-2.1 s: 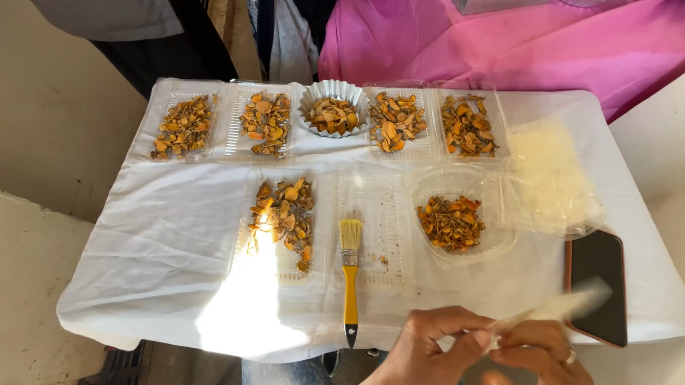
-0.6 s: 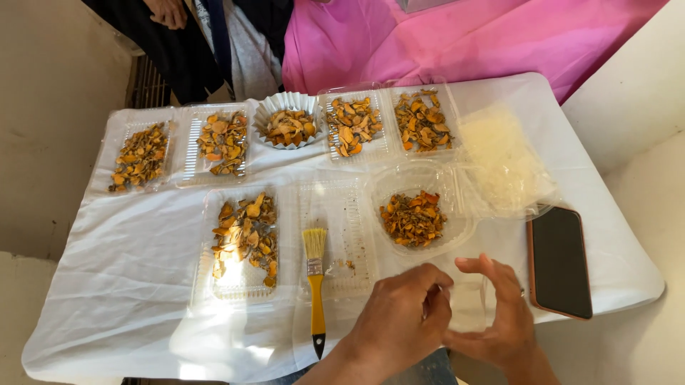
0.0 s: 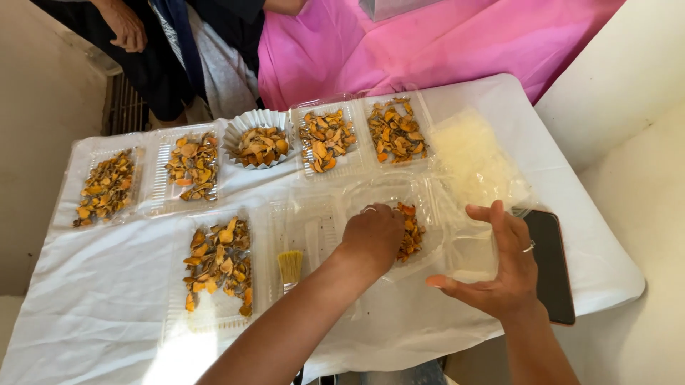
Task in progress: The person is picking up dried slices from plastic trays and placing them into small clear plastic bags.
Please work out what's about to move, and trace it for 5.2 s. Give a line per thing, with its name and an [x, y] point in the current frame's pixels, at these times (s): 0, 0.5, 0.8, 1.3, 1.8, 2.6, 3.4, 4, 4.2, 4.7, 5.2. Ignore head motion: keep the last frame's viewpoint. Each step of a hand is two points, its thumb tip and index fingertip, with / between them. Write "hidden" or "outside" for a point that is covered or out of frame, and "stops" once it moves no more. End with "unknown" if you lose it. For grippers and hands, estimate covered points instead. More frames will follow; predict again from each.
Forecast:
small clear plastic bag: [471, 251] [450, 222] [442, 217] [433, 209] [429, 201] [424, 200] [426, 203] [420, 200] [419, 204] [452, 203] [451, 196]
bunch of dried orange slices: hidden hidden [389, 206] [424, 170] [422, 152] [409, 182] [426, 203] [418, 198] [420, 206] [451, 206] [449, 199]
left hand: [376, 252]/[389, 217] [389, 237]/[404, 215] [399, 218]/[400, 201] [429, 184]/[435, 167] [439, 168]/[438, 139] [420, 191]/[417, 163] [416, 185]/[446, 164] [387, 206]/[399, 191] [404, 198]/[423, 187] [376, 201]/[384, 189] [396, 256]/[386, 217]
right hand: [427, 282]/[500, 206] [411, 255]/[476, 177] [407, 247]/[467, 168] [396, 229]/[463, 157] [393, 214]/[467, 146] [394, 210]/[450, 146] [396, 213]/[441, 152] [390, 216]/[452, 152] [380, 221]/[439, 157] [413, 224]/[472, 160] [412, 213]/[480, 145]

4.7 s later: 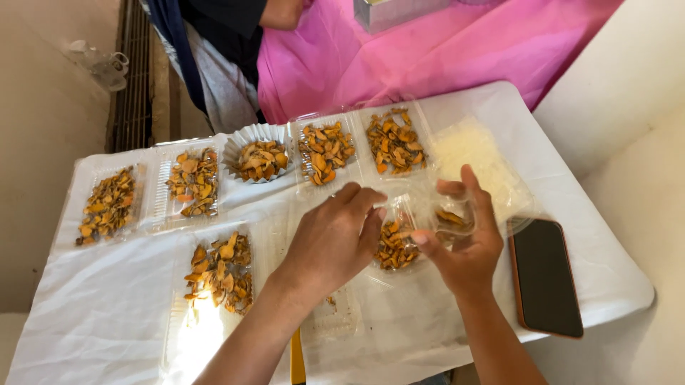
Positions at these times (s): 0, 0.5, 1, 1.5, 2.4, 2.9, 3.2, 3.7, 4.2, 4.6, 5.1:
small clear plastic bag: [452, 215] [450, 208] [448, 211] [421, 214] [414, 209] [422, 207] [424, 204] [423, 201] [424, 203] [425, 214] [428, 215]
bunch of dried orange slices: [451, 218] [448, 211] [448, 213] [423, 219] [414, 214] [419, 211] hidden hidden hidden hidden hidden
bunch of dried orange slices: hidden hidden hidden [368, 183] [413, 190] [422, 190] [420, 190] [424, 193] [425, 197] [426, 200] [428, 205]
left hand: [375, 214]/[383, 202] [398, 267]/[386, 228] [390, 248]/[390, 235] [362, 190]/[370, 182] [394, 200]/[391, 195] [400, 208]/[391, 206] [402, 199]/[400, 197] [400, 227]/[394, 194] [389, 198]/[392, 203] [425, 199]/[404, 182] [407, 205]/[398, 206]
right hand: [412, 237]/[470, 171] [411, 225]/[479, 156] [409, 227]/[477, 159] [384, 242]/[438, 161] [376, 230]/[433, 163] [381, 227]/[462, 163] [378, 225]/[461, 162] [388, 223]/[476, 163] [393, 221]/[480, 166] [384, 238]/[479, 174] [382, 248]/[451, 171]

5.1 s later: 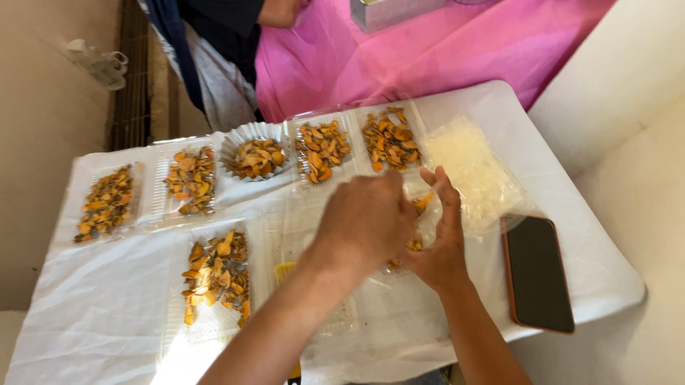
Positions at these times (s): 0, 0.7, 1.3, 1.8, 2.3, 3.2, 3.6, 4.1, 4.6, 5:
small clear plastic bag: [422, 214] [430, 217] [427, 217] [428, 208] [419, 203] [449, 239] [455, 251] [458, 251] [482, 235] [490, 237]
bunch of dried orange slices: [422, 203] [428, 210] [433, 216] hidden hidden hidden [449, 254] [457, 253] [485, 235] [493, 238]
left hand: [401, 203]/[392, 205] [427, 220]/[441, 220] [419, 242]/[428, 255] [423, 220]/[427, 208] [397, 192]/[398, 194] [420, 290]/[435, 256] [467, 281]/[437, 236] [469, 287]/[454, 232] [381, 250]/[374, 230] [395, 253]/[382, 227]
right hand: [377, 247]/[444, 170] [398, 232]/[447, 185] [413, 224]/[445, 184] [398, 234]/[430, 191] [402, 243]/[427, 184] [425, 255]/[468, 217] [463, 284]/[461, 229] [457, 270]/[466, 227] [441, 244]/[516, 211] [447, 246]/[524, 212]

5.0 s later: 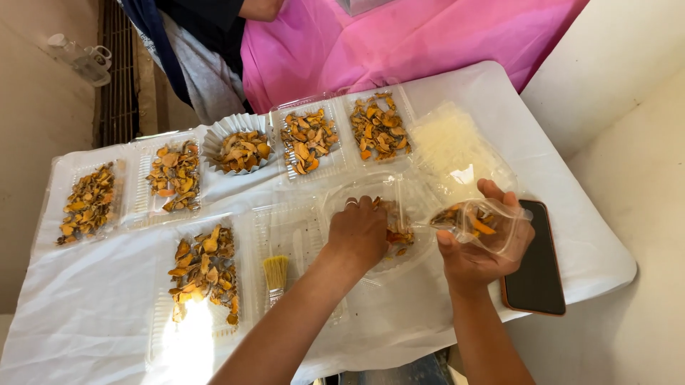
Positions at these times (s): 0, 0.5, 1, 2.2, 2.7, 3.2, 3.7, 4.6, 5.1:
small clear plastic bag: [477, 222] [532, 231] [540, 239] [502, 221] [473, 209] [427, 194] [418, 194] [413, 197] [437, 182]
bunch of dried orange slices: [479, 224] [541, 235] [549, 242] [509, 223] [472, 209] [430, 194] [421, 192] hidden hidden
bunch of dried orange slices: hidden hidden hidden hidden hidden [370, 161] [416, 158] [412, 192] [431, 179]
left hand: [385, 242]/[372, 216] [396, 209]/[390, 216] [431, 144]/[428, 145] [388, 241]/[379, 216] [372, 234]/[374, 220] [362, 175]/[365, 163] [415, 173]/[411, 148] [394, 180]/[400, 149] [375, 219]/[377, 212]
right hand: [433, 233]/[511, 195] [505, 245]/[582, 212] [510, 251]/[589, 223] [469, 240]/[542, 196] [429, 229]/[498, 176] [395, 215]/[448, 161] [397, 211]/[432, 169] [390, 195]/[423, 159] [401, 200]/[456, 154]

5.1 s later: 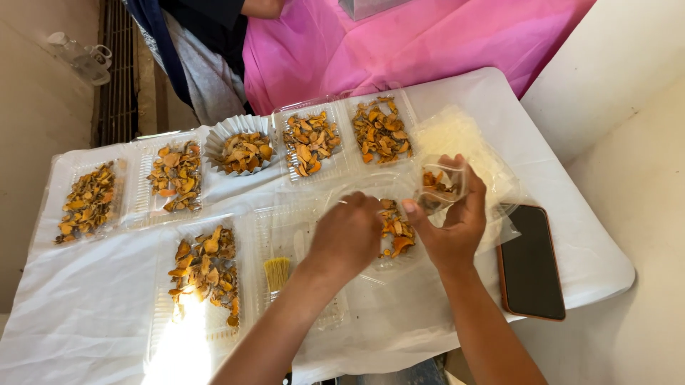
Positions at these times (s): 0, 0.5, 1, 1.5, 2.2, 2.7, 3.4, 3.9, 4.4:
small clear plastic bag: [440, 185] [445, 188] [442, 177] [441, 187] [416, 193] stops
bunch of dried orange slices: hidden hidden hidden [393, 226] [411, 154] [415, 174] [417, 186] stops
left hand: [377, 222]/[379, 214] [406, 256]/[400, 221] [402, 250]/[409, 234] [382, 230]/[392, 218] [418, 167]/[419, 140] [417, 186]/[420, 162] [444, 212]/[425, 182] [430, 213]/[417, 172] [416, 185]/[408, 201]
right hand: [404, 203]/[459, 158] [404, 212]/[462, 163] [400, 201]/[455, 144] [402, 208]/[456, 156] [390, 211]/[429, 163] [395, 202]/[430, 157] [403, 199]/[432, 160] [389, 214]/[436, 162] [412, 190]/[432, 164]

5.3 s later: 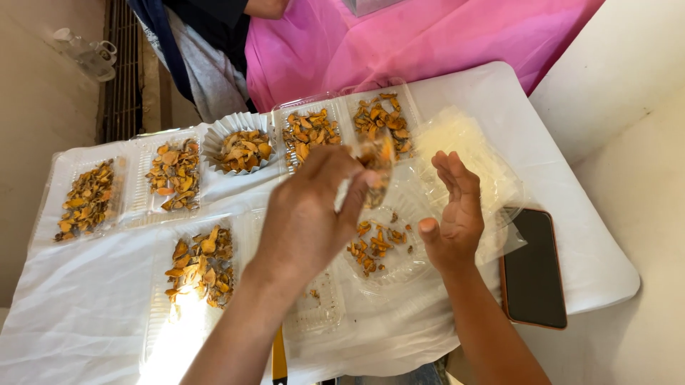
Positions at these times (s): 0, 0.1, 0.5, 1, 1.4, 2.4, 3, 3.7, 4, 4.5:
small clear plastic bag: [374, 167] [354, 155] [313, 144] [390, 192] [395, 194] [395, 215] [406, 201] [450, 176] stops
bunch of dried orange slices: [376, 158] [357, 146] [314, 137] [387, 183] [388, 190] [398, 213] [410, 197] [451, 165] stops
left hand: [368, 175]/[363, 179] [346, 158]/[340, 162] [309, 159]/[304, 160] [378, 207]/[368, 171] [364, 186]/[374, 187] [370, 214]/[371, 215] [394, 242]/[385, 195] [376, 233]/[389, 224] [383, 242]/[395, 233] [379, 245]/[384, 246]
right hand: [422, 230]/[454, 156] [415, 225]/[449, 160] [417, 208]/[438, 164] [410, 220]/[418, 196] [400, 231]/[425, 163] [408, 239]/[438, 157] [422, 215]/[444, 143] [478, 182]/[445, 166] [479, 181]/[439, 169] [474, 183]/[433, 175]

